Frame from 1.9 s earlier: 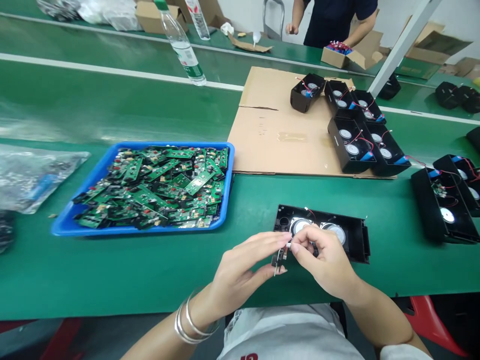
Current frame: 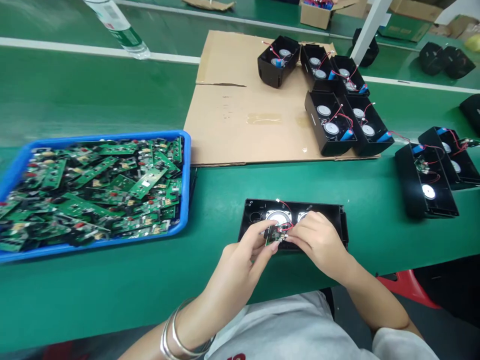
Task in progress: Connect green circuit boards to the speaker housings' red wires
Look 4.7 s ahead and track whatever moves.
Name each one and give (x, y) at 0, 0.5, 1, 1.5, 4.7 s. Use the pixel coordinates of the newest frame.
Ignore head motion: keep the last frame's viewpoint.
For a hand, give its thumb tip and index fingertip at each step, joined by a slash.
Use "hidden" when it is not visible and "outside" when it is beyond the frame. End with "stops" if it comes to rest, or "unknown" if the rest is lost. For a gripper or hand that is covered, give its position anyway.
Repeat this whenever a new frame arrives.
green circuit board: (276, 234) (277, 236) (270, 237) (280, 230) (461, 156)
black speaker housing: (279, 61) (279, 61) (279, 61) (279, 61) (286, 52)
left hand: (275, 242)/(279, 226) (272, 243)/(281, 227) (262, 241)/(265, 228) (276, 237)/(277, 222) (284, 65)/(273, 50)
right hand: (285, 234)/(288, 240) (281, 236)/(286, 232) (270, 237)/(280, 218) (298, 232)/(291, 237) unknown

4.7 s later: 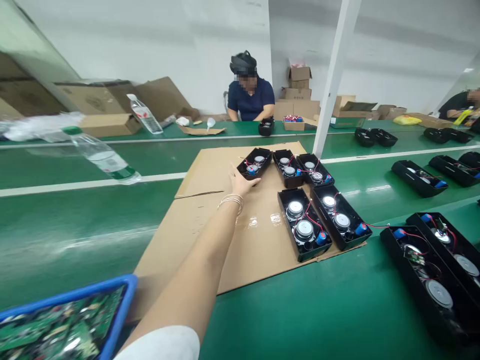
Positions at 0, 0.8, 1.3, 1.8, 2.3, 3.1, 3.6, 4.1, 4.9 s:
black speaker housing: (255, 163) outside outside stops
left hand: (254, 173)/(244, 164) outside/(99, 345) outside outside outside unknown

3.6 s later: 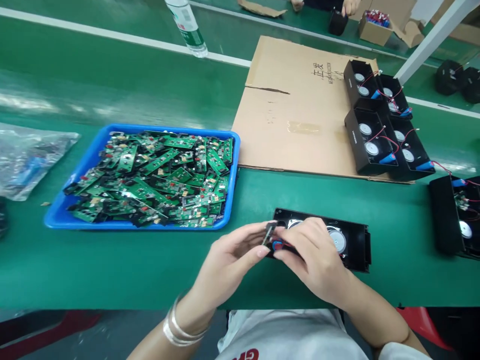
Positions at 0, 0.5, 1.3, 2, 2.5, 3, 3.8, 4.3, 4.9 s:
green circuit board: (269, 236) (286, 237) (308, 238) (308, 242) (312, 241) (309, 233) (307, 247) (303, 240) (304, 239)
right hand: (287, 243)/(281, 240) (313, 236)/(304, 228) (325, 242)/(316, 251) (318, 242)/(313, 251) (329, 239)/(326, 239) (331, 248)/(327, 255) (325, 239)/(326, 243) (324, 233)/(329, 229) (320, 243)/(317, 250)

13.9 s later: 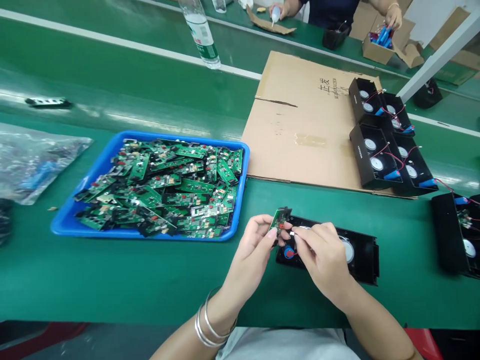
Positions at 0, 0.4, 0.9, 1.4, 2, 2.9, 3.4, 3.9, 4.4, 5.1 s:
green circuit board: (280, 224) (282, 230) (290, 234) (278, 250) (316, 254) (318, 249) (316, 252) (313, 258) (309, 257) (313, 250)
left hand: (280, 227)/(274, 222) (281, 238)/(286, 225) (285, 248)/(291, 234) (286, 261)/(283, 227) (320, 261)/(328, 243) (319, 254)/(326, 238) (315, 255)/(328, 245) (317, 258)/(330, 250) (313, 261)/(321, 250) (317, 256)/(318, 239)
right hand: (300, 233)/(291, 235) (294, 238)/(288, 229) (301, 242)/(290, 230) (350, 246)/(329, 243) (337, 249)/(328, 251) (333, 248)/(325, 251) (329, 249)/(324, 257) (329, 249)/(323, 246) (329, 243)/(324, 235) (338, 258)/(333, 265)

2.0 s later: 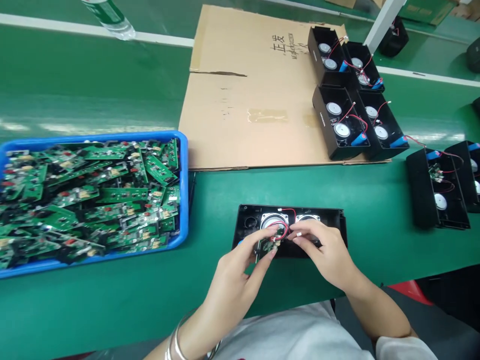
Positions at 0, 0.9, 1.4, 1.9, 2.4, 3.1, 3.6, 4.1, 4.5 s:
left hand: (274, 251)/(281, 230) (274, 243)/(281, 224) (270, 245)/(285, 231) (271, 249)/(287, 236) (266, 253)/(277, 238) (272, 246)/(273, 227) (276, 245)/(281, 229) (279, 246)/(290, 230) (278, 251)/(292, 233)
right hand: (296, 234)/(286, 237) (292, 233)/(287, 237) (286, 235)/(287, 243) (284, 236)/(282, 232) (282, 230)/(281, 220) (295, 244)/(292, 252) (289, 239)/(285, 243) (290, 239)/(287, 244) (284, 239)/(283, 233)

